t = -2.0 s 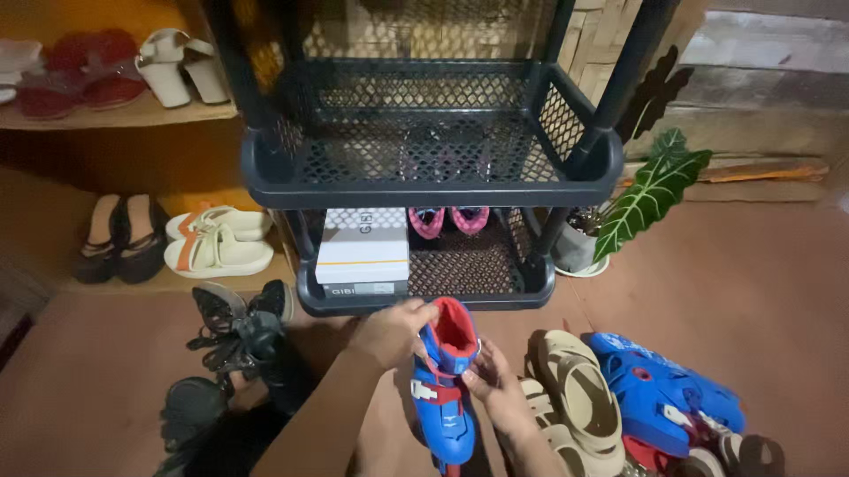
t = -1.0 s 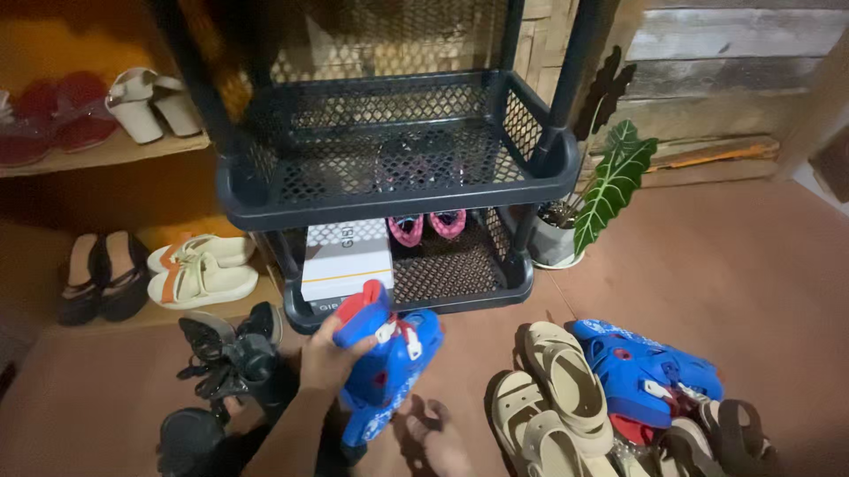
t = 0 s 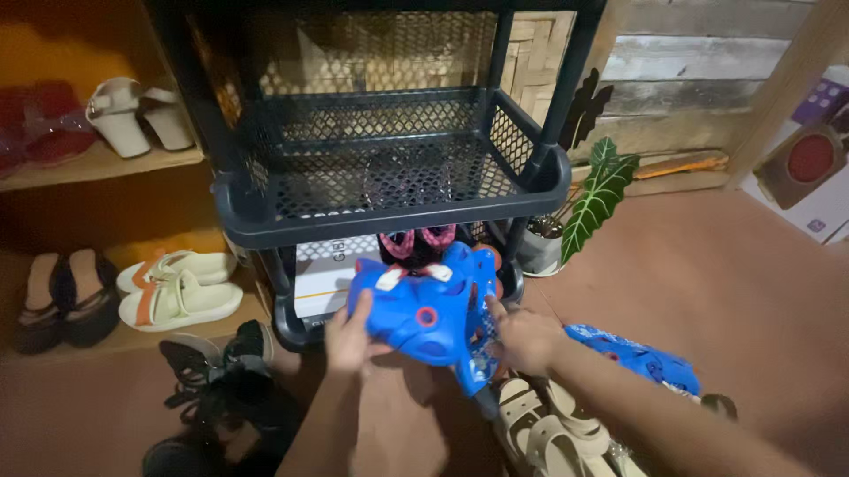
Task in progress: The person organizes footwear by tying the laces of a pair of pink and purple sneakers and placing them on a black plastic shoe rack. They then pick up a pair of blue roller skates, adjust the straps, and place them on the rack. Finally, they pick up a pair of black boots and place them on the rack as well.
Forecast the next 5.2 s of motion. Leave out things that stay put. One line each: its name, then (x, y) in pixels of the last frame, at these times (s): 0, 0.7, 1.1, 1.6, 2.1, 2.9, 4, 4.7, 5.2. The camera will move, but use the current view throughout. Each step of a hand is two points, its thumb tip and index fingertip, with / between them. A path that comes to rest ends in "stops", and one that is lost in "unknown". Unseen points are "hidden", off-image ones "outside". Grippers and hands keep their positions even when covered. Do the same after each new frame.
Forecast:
blue inline roller skate: (431, 313) (521, 276) (526, 262) (504, 252) (487, 243) stops
blue inline roller skate: (637, 360) (637, 360) (637, 360) (637, 360) (637, 360) (637, 360) (641, 367) (536, 322) (431, 381)
left hand: (365, 293)/(371, 293) (542, 325)/(537, 295) (489, 265)/(487, 228) (477, 328)/(457, 298) (476, 300)/(462, 283) (475, 297)/(461, 266) (535, 312)/(527, 288) (565, 347)/(522, 288) (428, 360)/(396, 335)
right hand: (493, 350)/(495, 296) (513, 310)/(520, 291) (509, 268)/(515, 263) (485, 264)/(507, 246) (480, 291)/(483, 269) (517, 341)/(519, 317) (601, 417)/(591, 363) (536, 297)/(512, 289) (474, 321)/(458, 305)

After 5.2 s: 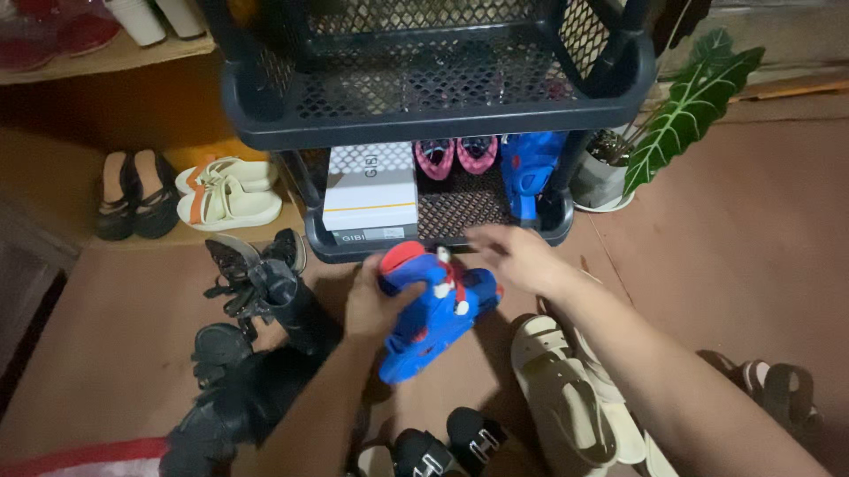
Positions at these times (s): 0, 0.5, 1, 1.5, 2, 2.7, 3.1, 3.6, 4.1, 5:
blue inline roller skate: (431, 311) (424, 306) (428, 306) (464, 287) (450, 290) (401, 304) (373, 272) (432, 276) (402, 306) (381, 290)
black studded cloth: hidden hidden hidden hidden hidden (414, 275) (389, 382) (483, 282) (504, 295) outside
left hand: (426, 290)/(396, 259) (403, 308)/(399, 278) (404, 313)/(405, 273) (450, 310)/(448, 301) (438, 294)/(432, 292) (369, 285)/(370, 268) (317, 255)/(324, 244) (322, 227)/(306, 193) (373, 254)/(327, 186) (354, 220)/(335, 164)
right hand: (484, 252)/(468, 233) (667, 293)/(665, 283) (586, 324)/(574, 312) (424, 362)/(414, 355) (414, 362)/(412, 353) (499, 259)/(526, 242) (438, 341)/(449, 319) (516, 302)/(514, 274) (580, 271)/(571, 249) (449, 289)/(454, 271)

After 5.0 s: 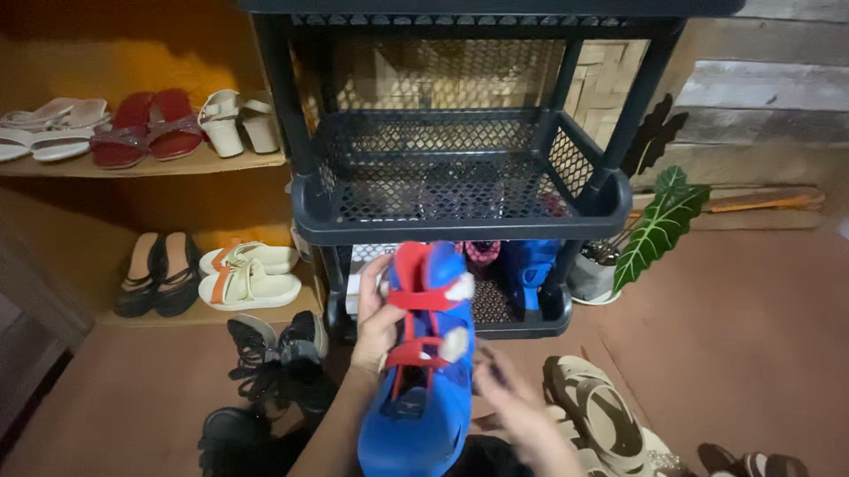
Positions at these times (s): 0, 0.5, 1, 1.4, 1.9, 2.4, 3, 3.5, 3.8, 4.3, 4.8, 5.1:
blue inline roller skate: (424, 364) (443, 347) (479, 324) (472, 324) (473, 325) (469, 320) (483, 322) (478, 314) (470, 313) (476, 321) (506, 341) (501, 350)
left hand: (404, 304)/(389, 258) (425, 287)/(397, 253) (454, 308)/(460, 295) (458, 315)/(456, 294) (472, 297)/(457, 297) (461, 292)/(452, 296) (479, 306)/(479, 313) (490, 304)/(462, 301) (482, 305)/(458, 284) (471, 313)/(468, 308) (470, 286)/(481, 276) (454, 311)/(463, 266)
right hand: (481, 365)/(480, 350) (457, 364)/(419, 367) (530, 347)/(490, 339) (525, 348)/(480, 349) (512, 351)/(518, 342) (515, 348)/(494, 339) (517, 351)/(541, 328) (527, 336)/(513, 314) (505, 324)/(507, 314) (522, 345)/(483, 341) (561, 361)/(513, 350) (545, 364)/(532, 343)

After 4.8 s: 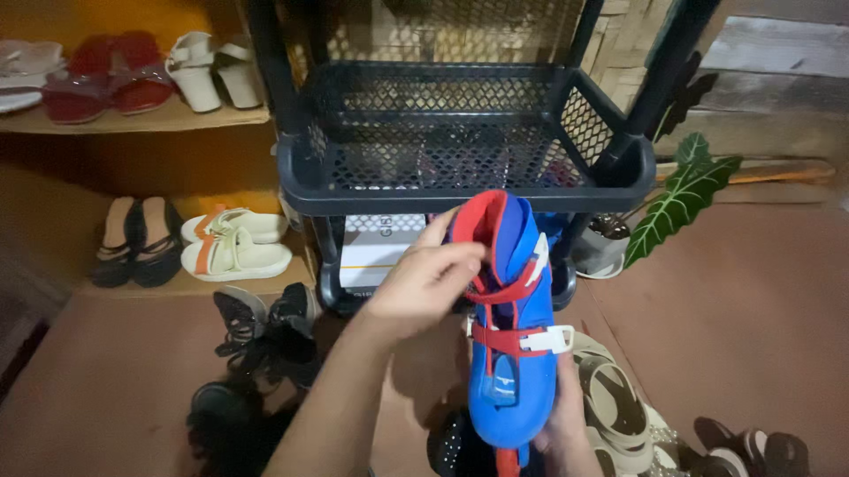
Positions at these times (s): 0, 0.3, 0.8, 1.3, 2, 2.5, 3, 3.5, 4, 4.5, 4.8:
blue inline roller skate: (511, 325) (502, 331) (497, 347) (474, 363) (465, 369) (458, 347) (453, 356) (450, 358) (455, 355) (446, 368) (456, 354)
left hand: (477, 266)/(489, 254) (456, 291)/(467, 241) (467, 290)/(462, 272) (437, 317)/(440, 299) (433, 332)/(449, 248) (455, 277)/(440, 271) (433, 295)/(412, 297) (429, 289)/(407, 296) (461, 259)/(432, 269) (467, 271)/(443, 271) (464, 288)/(450, 270)
right hand: (567, 344)/(514, 331) (551, 348)/(534, 323) (513, 338)/(496, 332) (487, 366)/(471, 368) (470, 381)/(459, 377) (510, 334)/(509, 301) (468, 366)/(486, 279) (466, 367)/(484, 278) (467, 351)/(490, 313) (450, 340)/(466, 339) (482, 335)/(491, 333)

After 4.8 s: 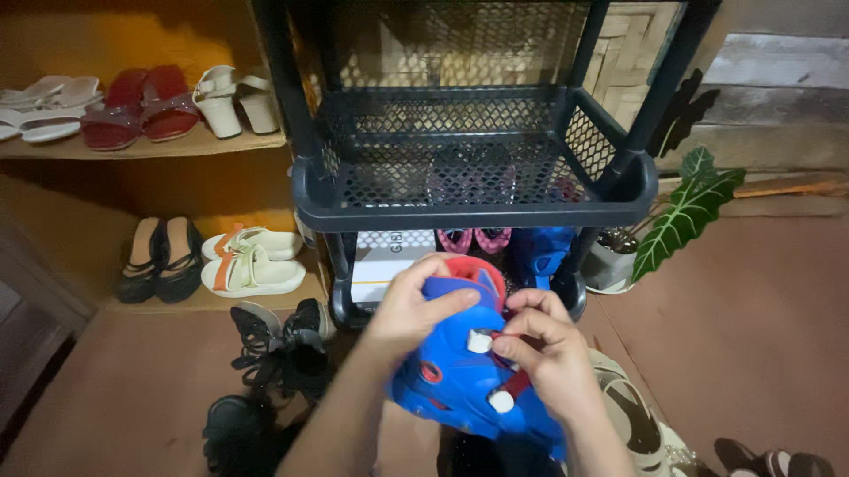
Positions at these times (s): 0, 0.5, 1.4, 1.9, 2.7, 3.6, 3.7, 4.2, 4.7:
blue inline roller skate: (467, 364) (476, 355) (456, 345) (468, 353) (488, 260) (471, 265) (468, 264) (453, 281) (505, 275)
left hand: (474, 300)/(460, 283) (417, 267)/(404, 273) (357, 257)/(370, 272) (426, 325)/(423, 288) (486, 244)/(475, 227) (467, 258)/(456, 254) (456, 253)/(453, 255) (438, 262)/(434, 261) (469, 254)/(467, 243)
right hand: (493, 346)/(502, 344) (533, 345)/(549, 264) (542, 345)/(560, 324) (552, 340)/(545, 342) (552, 356)/(551, 350) (559, 356)/(555, 352) (561, 352)/(558, 347) (551, 323)/(562, 319) (572, 298)/(573, 288)

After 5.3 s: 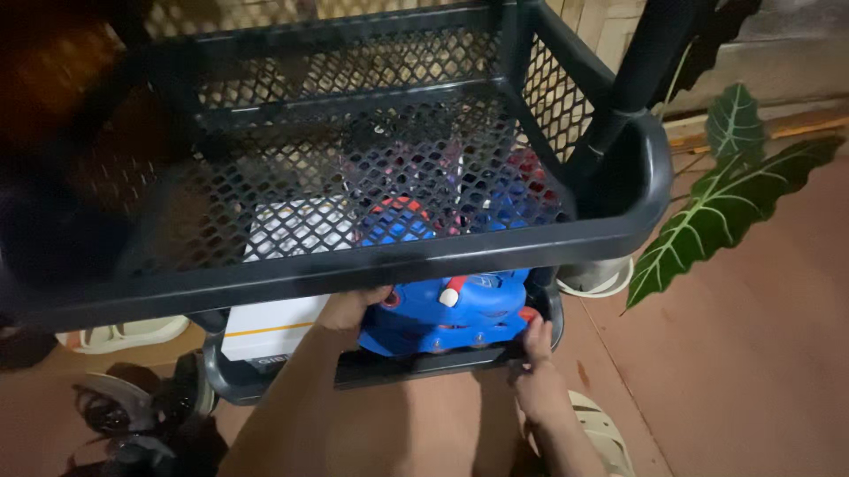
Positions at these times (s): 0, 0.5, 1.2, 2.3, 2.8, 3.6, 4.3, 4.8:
blue inline roller skate: (444, 307) (434, 309) (426, 313) (439, 316) stops
left hand: (390, 285)/(392, 280) (396, 291)/(387, 275) (488, 298)/(493, 266) (444, 398)/(399, 337) outside/(339, 411) outside outside outside
right hand: (512, 367)/(541, 320) (489, 359)/(522, 297) (490, 378)/(512, 300) (438, 402)/(482, 315) outside/(463, 386) outside outside outside

